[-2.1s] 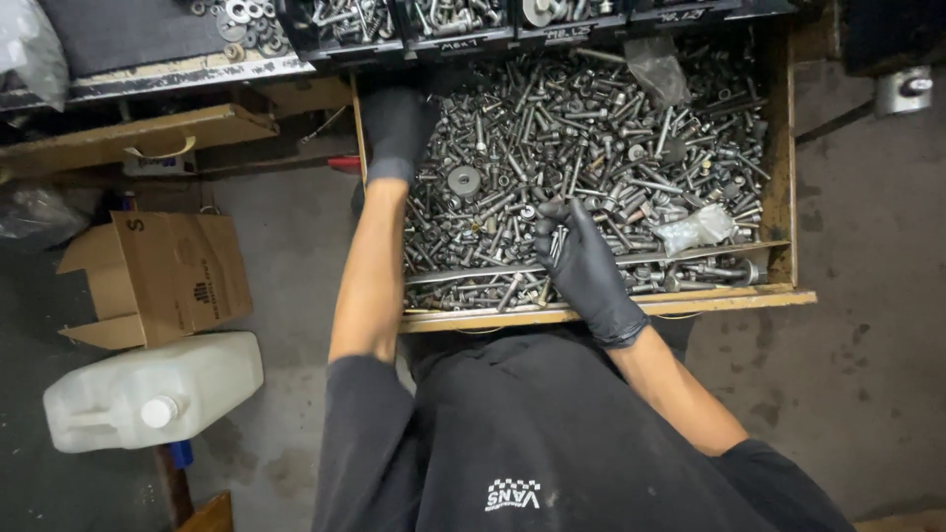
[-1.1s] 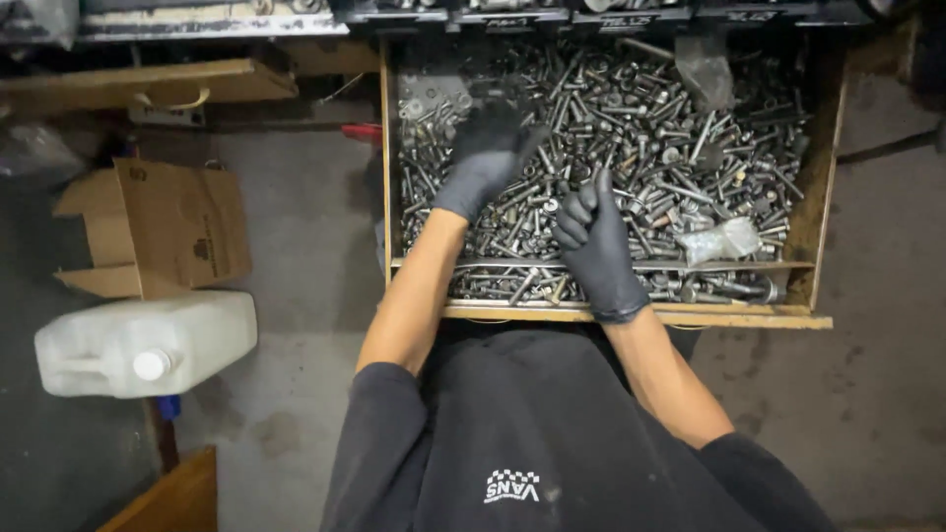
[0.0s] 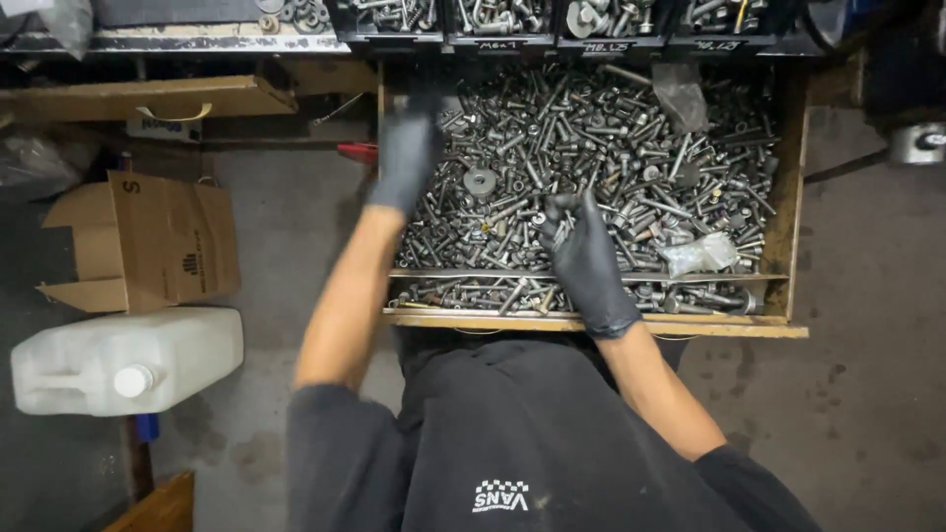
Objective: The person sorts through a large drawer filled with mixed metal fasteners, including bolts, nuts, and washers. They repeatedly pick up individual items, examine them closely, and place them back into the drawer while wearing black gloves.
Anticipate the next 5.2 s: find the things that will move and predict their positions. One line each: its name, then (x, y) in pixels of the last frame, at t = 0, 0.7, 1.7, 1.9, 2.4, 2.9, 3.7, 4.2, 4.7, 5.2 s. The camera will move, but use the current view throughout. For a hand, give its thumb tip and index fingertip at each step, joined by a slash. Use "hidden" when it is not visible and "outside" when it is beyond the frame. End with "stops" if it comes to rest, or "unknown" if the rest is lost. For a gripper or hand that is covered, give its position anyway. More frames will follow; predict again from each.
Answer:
handful of thin steel bolts: (563, 229) (547, 223) (533, 224) (546, 229) (558, 232) (547, 232) (612, 248) (632, 256) (640, 257) (631, 258)
left hand: (465, 143)/(469, 116) (442, 123)/(442, 116) (515, 175)/(514, 167) (442, 130)/(445, 131) (442, 105)/(447, 112) (428, 129)/(430, 95) (555, 229)/(558, 191) (496, 181)/(490, 127) (451, 130)/(458, 128) (525, 137)/(493, 99)
right hand: (594, 191)/(559, 201) (560, 184)/(548, 209) (550, 188)/(529, 201) (563, 191)/(542, 214) (579, 193)/(557, 216) (571, 198)/(547, 206) (637, 208)/(617, 240) (653, 217)/(638, 247) (662, 217)/(645, 249) (648, 218)/(635, 250)

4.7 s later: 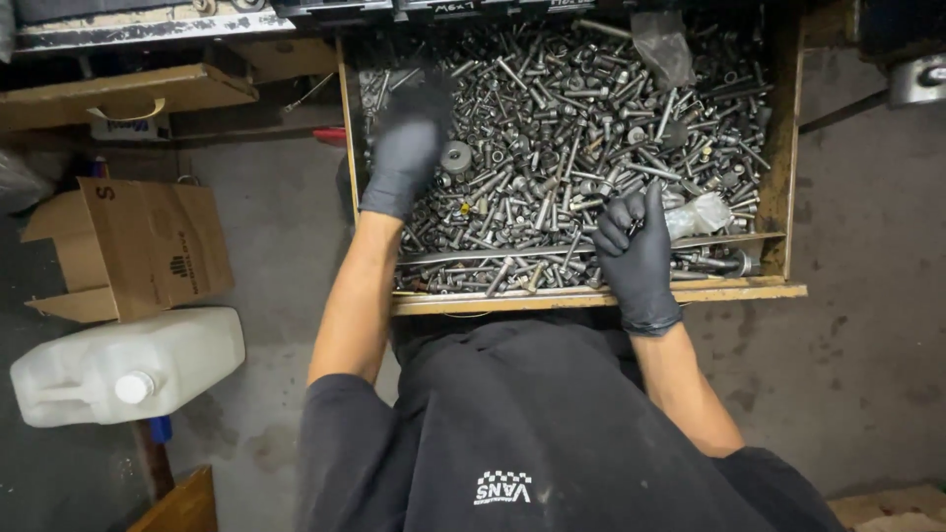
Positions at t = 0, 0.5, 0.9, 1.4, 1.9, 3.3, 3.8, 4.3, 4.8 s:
handful of thin steel bolts: (634, 226) (625, 228) (619, 224) (620, 225) (607, 225) (611, 233) (566, 213) (570, 212) (546, 208)
large flat grey washer: (455, 157) (453, 143) (450, 131) hidden hidden (461, 157) stops
thin steel bolt: hidden hidden hidden hidden hidden hidden (436, 123) (456, 127) (547, 205)
left hand: (429, 104)/(436, 102) (507, 106)/(471, 68) (456, 119)/(408, 105) (554, 146)/(501, 95) (485, 126)/(469, 105) (450, 67)/(442, 66) (452, 129)/(433, 135) (465, 141)/(470, 124) (558, 226)/(562, 185)
right hand: (655, 183)/(639, 218) (641, 184)/(629, 220) (641, 177)/(626, 214) (641, 179)/(623, 216) (626, 178)/(611, 216) (624, 192)/(610, 223) (586, 172)/(555, 184) (597, 177)/(559, 175) (564, 182)/(528, 186)

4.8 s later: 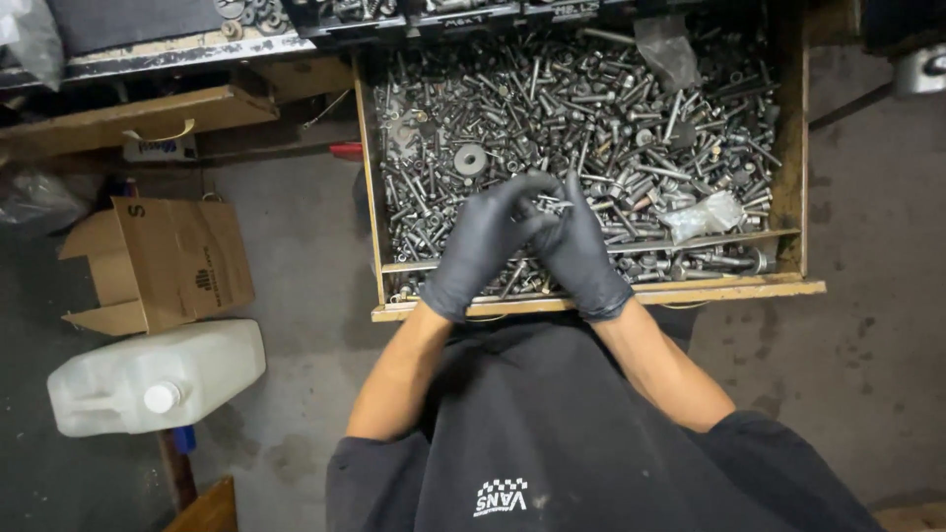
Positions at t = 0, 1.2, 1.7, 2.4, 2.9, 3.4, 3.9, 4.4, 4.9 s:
handful of thin steel bolts: (553, 208) (587, 223) (593, 228) (593, 220) (593, 219) (603, 224) (603, 223) (601, 216) (606, 222)
dark steel bolt: hidden (483, 106) (520, 148) (535, 173) (544, 174) hidden hidden hidden hidden
left hand: (565, 225)/(566, 183) (480, 119)/(472, 97) (529, 159)/(514, 119) (535, 186)/(517, 160) (544, 190)/(523, 173) unknown
right hand: (569, 182)/(534, 188) (591, 181)/(584, 211) (600, 181)/(591, 216) (602, 177)/(587, 209) (600, 176)/(586, 209) (606, 175)/(597, 208) stops

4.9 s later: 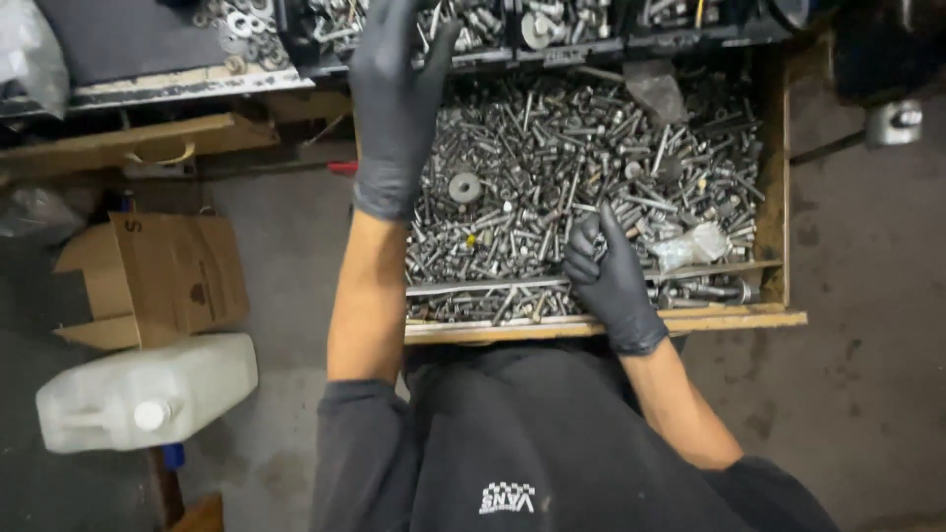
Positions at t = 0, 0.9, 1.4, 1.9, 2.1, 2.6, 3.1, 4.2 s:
handful of thin steel bolts: (599, 248) (581, 239) (596, 242) (591, 245) (586, 245) (588, 246) (587, 237) hidden
dark socket-head bolt: hidden hidden (469, 118) (530, 240) (533, 245) (547, 262) hidden hidden
left hand: (453, 28)/outside (443, 113)/(439, 101) (471, 137)/(460, 104) (533, 248)/(523, 215) (538, 265)/(527, 227) (561, 279)/(544, 244) (459, 7)/(421, 23) (407, 170)/(412, 173)
right hand: (603, 205)/(590, 236) (602, 207)/(575, 203) (623, 212)/(589, 209) (631, 211)/(581, 203) (628, 210)/(578, 203) (625, 211)/(578, 203) (619, 200)/(580, 201) (450, 36)/(436, 45)

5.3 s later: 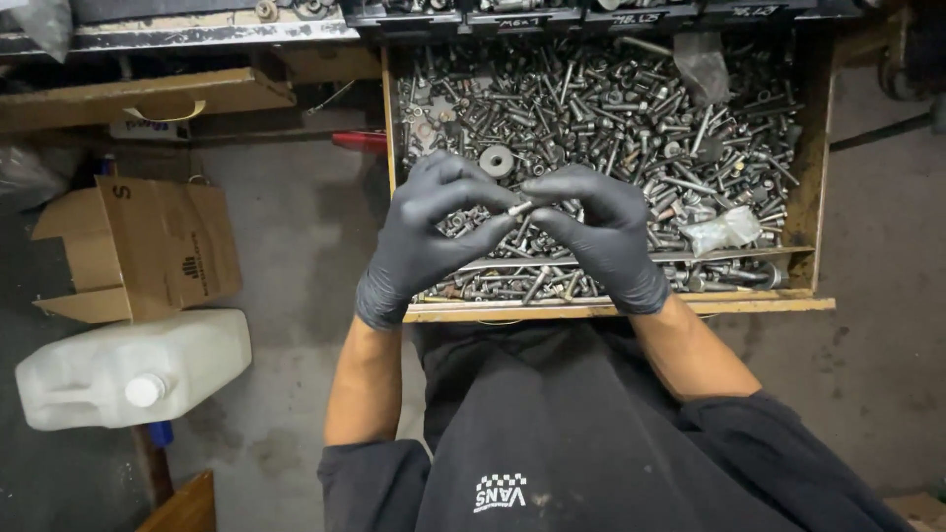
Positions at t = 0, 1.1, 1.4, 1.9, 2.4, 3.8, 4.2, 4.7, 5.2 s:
short silver bolt: (520, 207) (583, 4) hidden hidden hidden hidden hidden hidden hidden
small silver bolt: hidden hidden hidden (454, 122) (517, 228) hidden hidden hidden hidden
left hand: (518, 218)/(517, 208) (420, 169)/(419, 153) (428, 118)/(428, 119) (457, 130)/(453, 120) (520, 240)/(509, 219) (421, 115)/(421, 115) (429, 118)/(424, 119) (427, 109)/(429, 106) (430, 105)/(427, 103)
right hand: (524, 213)/(531, 183) outside (589, 102)/(583, 95) (554, 154)/(550, 141) (514, 239)/(519, 206) (478, 135)/(476, 115) (448, 123)/(448, 121) (451, 121)/(454, 123) (448, 115)/(451, 118)

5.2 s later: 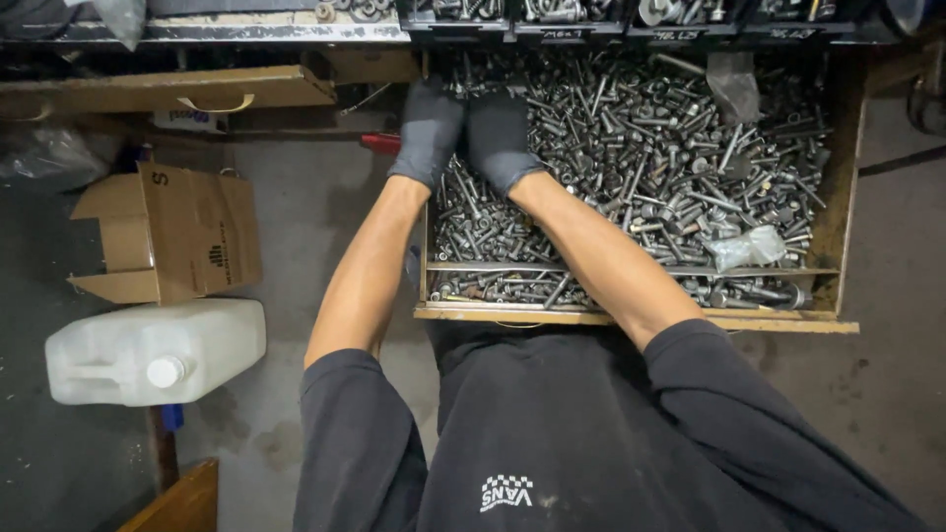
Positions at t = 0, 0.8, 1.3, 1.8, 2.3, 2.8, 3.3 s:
small shiny nut: hidden hidden (437, 140) (434, 128) (475, 162) hidden hidden
left hand: (457, 112)/(454, 110) (453, 117)/(452, 117) (440, 140)/(429, 143) (436, 138)/(419, 139) (474, 170)/(458, 164) (344, 0)/outside (443, 155)/(444, 143)
right hand: (474, 122)/(477, 126) (476, 121)/(475, 127) (464, 123)/(466, 125) (462, 127)/(469, 134) (470, 119)/(478, 132) (476, 120)/(476, 128) (500, 131)/(503, 131)

